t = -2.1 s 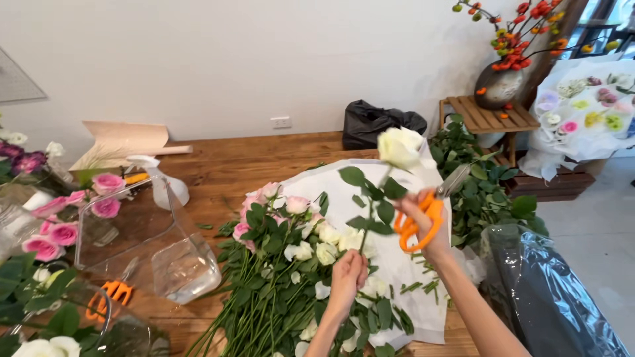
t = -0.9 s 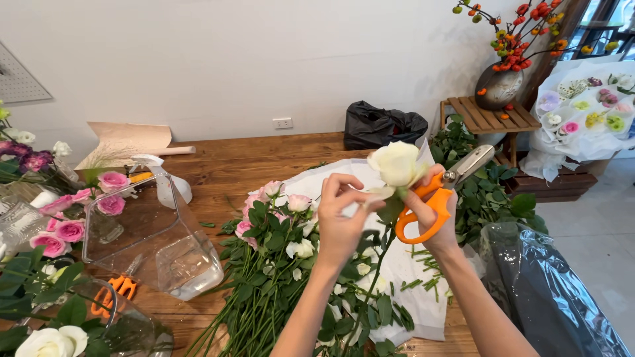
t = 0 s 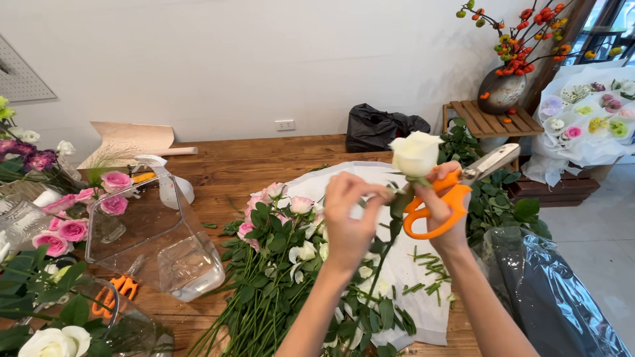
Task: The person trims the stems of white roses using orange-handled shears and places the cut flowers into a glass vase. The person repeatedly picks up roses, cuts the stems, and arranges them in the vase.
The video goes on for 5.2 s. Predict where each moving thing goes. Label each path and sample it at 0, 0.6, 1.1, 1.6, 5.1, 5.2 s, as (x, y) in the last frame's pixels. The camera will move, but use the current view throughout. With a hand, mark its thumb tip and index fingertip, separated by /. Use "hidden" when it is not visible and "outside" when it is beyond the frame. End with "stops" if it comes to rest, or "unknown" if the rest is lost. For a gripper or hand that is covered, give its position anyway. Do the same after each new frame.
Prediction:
orange-handled shears: (451, 195) (462, 191) (451, 193) (449, 198) hidden (470, 228)
white rose with leafy stem: (400, 206) (426, 218) (423, 220) (423, 226) outside outside
left hand: (391, 196)/(388, 198) (427, 192)/(423, 177) (429, 194)/(434, 195) (355, 189)/(357, 181) outside (34, 349)/(23, 339)
right hand: (416, 185)/(440, 180) (437, 190)/(429, 169) (430, 194)/(415, 180) (432, 199)/(416, 206) unknown

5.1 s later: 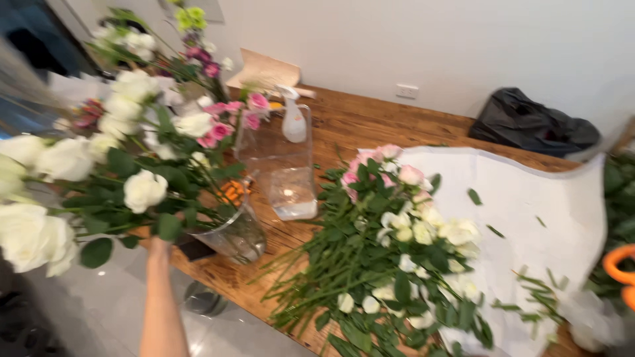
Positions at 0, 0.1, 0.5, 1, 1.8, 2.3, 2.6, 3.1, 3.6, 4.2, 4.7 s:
orange-handled shears: hidden outside (631, 296) (574, 315) (487, 350) (482, 339) (488, 346) (604, 264) outside outside outside
white rose with leafy stem: hidden hidden hidden hidden (464, 104) (435, 119) (428, 125) (526, 201) (573, 241) (609, 243) (565, 238)
left hand: (168, 210)/(157, 210) (185, 209)/(179, 200) (211, 294)/(202, 283) (384, 262)/(382, 258) (445, 139)/(449, 148) (432, 155)/(439, 163) (429, 162)/(435, 170) (481, 243)/(480, 254) (508, 273)/(510, 285) (580, 226)/(578, 221) (503, 242)/(511, 248)

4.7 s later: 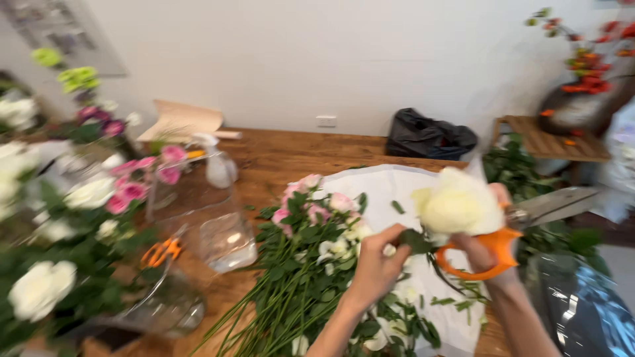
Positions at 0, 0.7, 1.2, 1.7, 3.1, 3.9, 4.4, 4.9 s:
orange-handled shears: (496, 238) (483, 252) (516, 266) (507, 276) (511, 237) (511, 232) (524, 235) (546, 233)
white rose with leafy stem: (442, 233) outside (109, 262) (121, 279) stops
white rose with long stem: hidden hidden hidden hidden (468, 227) (476, 217) (479, 226) (499, 232)
left hand: (407, 246)/(413, 250) (6, 220)/(17, 220) (114, 261)/(122, 267) (337, 301)/(337, 293) (455, 240)/(453, 224) (473, 214)/(465, 222) (459, 262)/(450, 243) (452, 281)/(431, 289)
right hand: (455, 233)/(484, 204) (474, 232)/(485, 223) (489, 254)/(502, 245) (476, 267)/(489, 263) (483, 211)/(499, 223) (479, 208)/(501, 223) (494, 213)/(489, 213) (537, 213)/(526, 212)

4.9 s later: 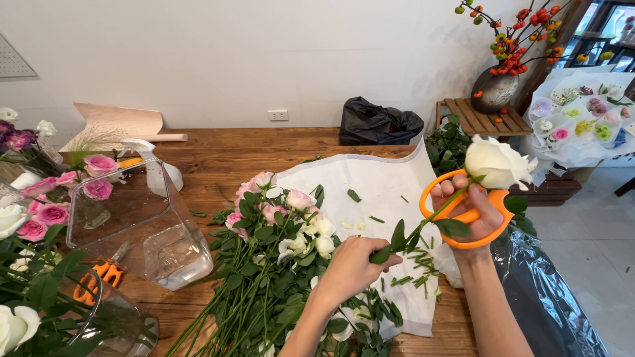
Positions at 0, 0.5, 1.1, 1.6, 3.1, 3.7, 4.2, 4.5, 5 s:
orange-handled shears: (481, 206) (479, 204) (495, 196) (434, 232) (391, 309) (394, 299) (399, 307) (411, 313) (400, 311)
white rose with long stem: (442, 210) (439, 204) (416, 214) (206, 121) outside outside (23, 217) stops
left hand: (404, 263)/(386, 273) (375, 260)/(386, 262) (381, 257)/(381, 258) (258, 142)/(277, 155) outside outside (271, 287)/(263, 282) (281, 293)/(259, 277) (266, 295)/(266, 299)
right hand: (472, 189)/(463, 189) (468, 188)/(460, 187) (450, 200)/(430, 199) (422, 210)/(408, 217) (386, 298)/(375, 320) (384, 283)/(383, 310) (386, 284)/(385, 310) (401, 288)/(398, 315) (389, 288)/(388, 315)

